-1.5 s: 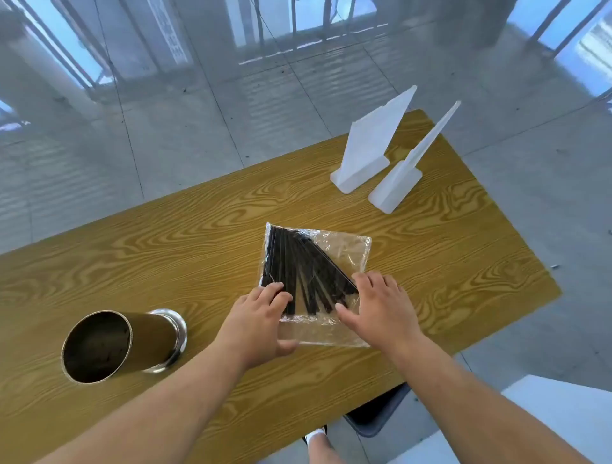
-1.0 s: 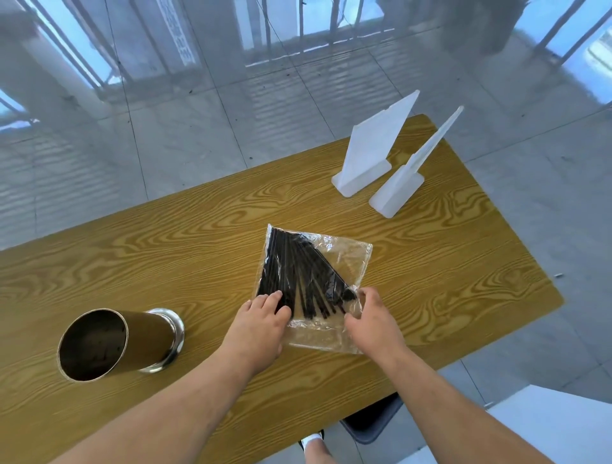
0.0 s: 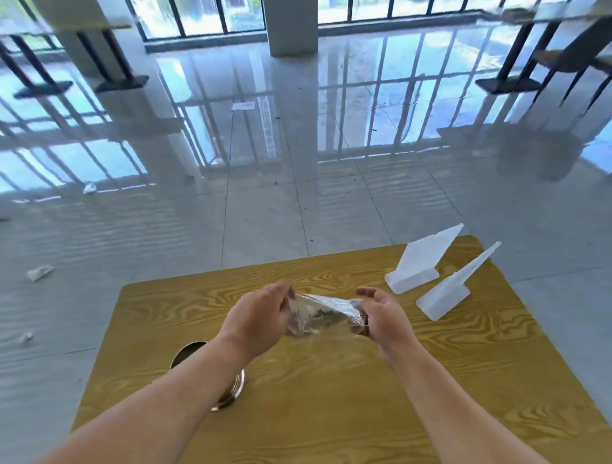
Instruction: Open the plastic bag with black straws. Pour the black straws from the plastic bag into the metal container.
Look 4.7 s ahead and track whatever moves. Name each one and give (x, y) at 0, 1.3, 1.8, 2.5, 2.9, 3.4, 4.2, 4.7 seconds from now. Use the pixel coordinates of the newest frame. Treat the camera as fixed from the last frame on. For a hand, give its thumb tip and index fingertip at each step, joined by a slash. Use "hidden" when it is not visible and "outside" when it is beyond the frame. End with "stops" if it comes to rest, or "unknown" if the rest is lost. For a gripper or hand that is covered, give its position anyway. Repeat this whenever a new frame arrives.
clear plastic bag: (323, 314) (176, 255) (148, 276) (180, 242) (181, 226) (190, 218) (205, 272) (220, 298)
large bunch of black straws: (320, 320) (212, 287) (215, 291) (255, 262) (253, 247) (250, 248) (277, 318) (277, 337)
left hand: (284, 300)/(290, 300) (150, 272)/(102, 225) (71, 229)/(75, 234) (37, 180)/(76, 194) (33, 214)/(64, 212) (82, 212)/(74, 211) (102, 300)/(108, 300) (144, 327)/(148, 333)
right hand: (358, 307)/(354, 294) (205, 275)/(211, 267) (218, 280)/(218, 266) (271, 245)/(268, 233) (278, 226)/(282, 216) (284, 198)/(273, 195) (300, 255)/(296, 261) (272, 281)/(272, 289)

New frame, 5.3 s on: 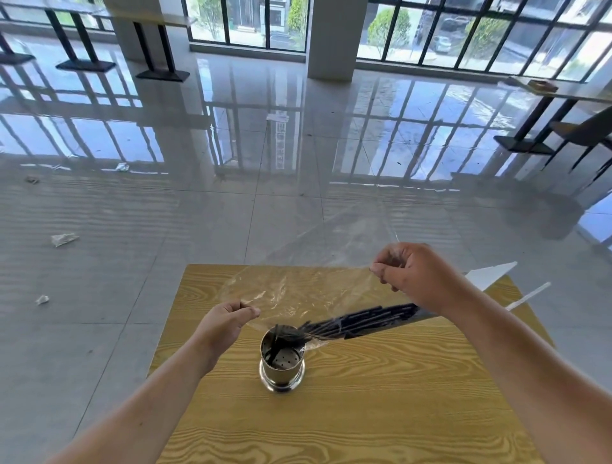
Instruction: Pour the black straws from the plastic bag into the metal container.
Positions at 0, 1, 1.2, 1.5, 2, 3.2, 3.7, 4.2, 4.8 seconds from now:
clear plastic bag: (330, 282) (322, 269) (321, 264) (311, 265) (308, 267) (360, 256) (402, 230) (368, 245) (377, 271)
large bunch of black straws: (349, 325) (287, 344) stops
left hand: (259, 309)/(260, 315) (255, 306)/(253, 316) (256, 302)/(254, 307) (239, 309)/(242, 316) (240, 316)/(238, 323) (283, 293)/(266, 282) (322, 271)/(287, 265) (340, 245)/(338, 241) (336, 249)/(344, 241)
right hand: (372, 267)/(378, 276) (353, 251)/(361, 258) (350, 241)/(359, 250) (333, 244)/(342, 252) (337, 245)/(348, 255) (411, 224)/(416, 231) (490, 220)/(488, 225) (436, 260)/(428, 259) (440, 266)/(422, 264)

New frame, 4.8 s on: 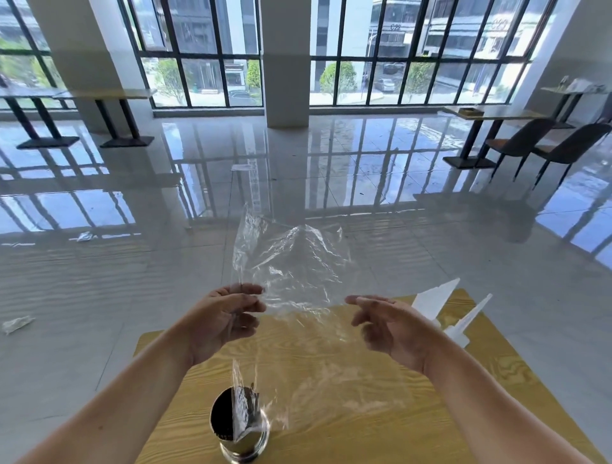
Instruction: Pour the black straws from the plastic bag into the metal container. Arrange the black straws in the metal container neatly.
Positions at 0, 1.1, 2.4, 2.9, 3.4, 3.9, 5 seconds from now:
clear plastic bag: (306, 316) (355, 342) (367, 391) (359, 397) stops
left hand: (257, 303)/(264, 294) (275, 296)/(294, 305) (327, 372)/(310, 345) (334, 383)/(315, 363) (265, 368)/(261, 366) (226, 422)/(224, 393) (208, 326)/(204, 326)
right hand: (355, 303)/(344, 303) (416, 311)/(411, 310) (414, 395)/(411, 394) (404, 409)/(413, 396) (295, 403)/(291, 391) (237, 413)/(241, 392) (260, 366)/(257, 367)

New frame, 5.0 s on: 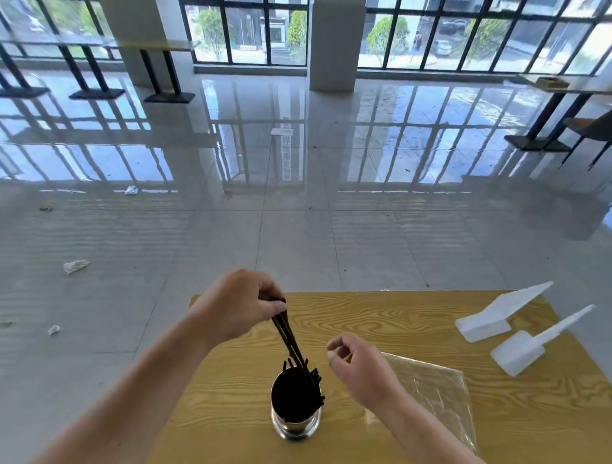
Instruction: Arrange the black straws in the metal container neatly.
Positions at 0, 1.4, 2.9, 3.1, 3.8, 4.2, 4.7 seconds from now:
large bunch of black straws: (296, 392) (295, 396) (297, 394) (297, 394) (297, 394) (298, 395) (304, 380)
small bundle of black straws: hidden hidden (282, 329) (286, 294) (321, 355) hidden hidden
left hand: (283, 308)/(280, 308) (295, 421)/(287, 381) (275, 304)/(274, 295) (258, 276)/(258, 275) (279, 360)/(280, 360) (291, 375)/(290, 371) (322, 412)/(314, 390)
right hand: (330, 355)/(327, 356) (293, 369)/(297, 359) (333, 355)/(323, 360) (328, 361)/(316, 356) (313, 336)/(315, 354) (304, 368)/(305, 362) (325, 400)/(314, 401)

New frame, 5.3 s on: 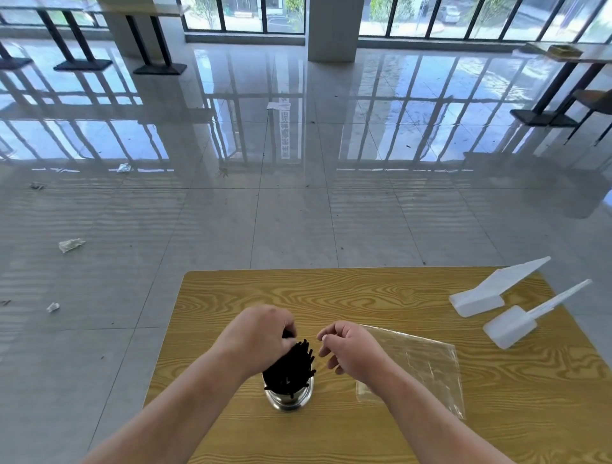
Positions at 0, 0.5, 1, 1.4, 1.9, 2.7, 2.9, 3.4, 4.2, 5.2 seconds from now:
small bundle of black straws: hidden (278, 296) (316, 295) (313, 329) hidden hidden hidden hidden hidden hidden
small bundle of black straws: hidden hidden hidden hidden hidden hidden (278, 335) (268, 319) (301, 297) hidden
left hand: (294, 334)/(294, 334) (272, 271)/(269, 270) (270, 294)/(273, 292) (267, 340)/(268, 336) (279, 361)/(266, 332) (286, 346)/(287, 344) (281, 336)/(280, 336) (260, 295)/(253, 297) (264, 306)/(263, 304) (288, 388)/(278, 338)
right hand: (330, 341)/(319, 343) (330, 331)/(316, 333) (318, 275)/(301, 284) (302, 316)/(302, 332) (293, 355)/(294, 342) (321, 347)/(318, 352) (320, 344)/(316, 349) (311, 336)/(308, 344) (326, 275)/(309, 288) (298, 339)/(299, 344)

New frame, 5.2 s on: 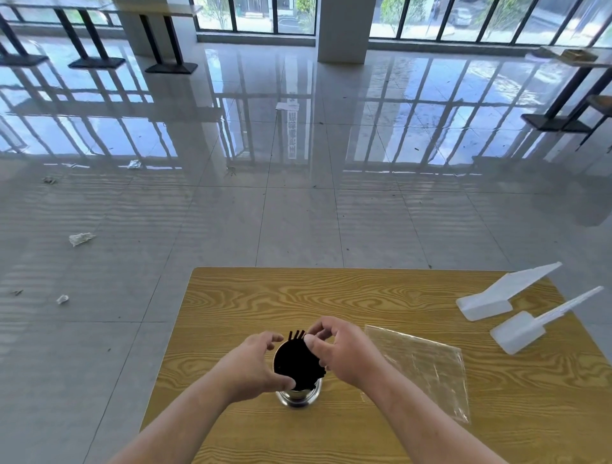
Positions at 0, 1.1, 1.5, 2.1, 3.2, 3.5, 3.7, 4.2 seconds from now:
small bundle of black straws: hidden hidden hidden hidden (292, 325) (288, 317) (285, 296) (331, 308)
left hand: (295, 384)/(285, 334) (301, 356)/(303, 353) (300, 346)/(299, 346) (301, 351)/(300, 346) (295, 317)/(289, 320) (282, 300)/(275, 301) (273, 280)/(272, 277) (293, 313)/(294, 316)
right hand: (306, 336)/(306, 341) (325, 359)/(318, 359) (332, 351)/(325, 353) (330, 352)/(324, 354) (331, 345)/(324, 349) (333, 344)/(325, 347) (332, 344)/(324, 348) (332, 290)/(318, 308)

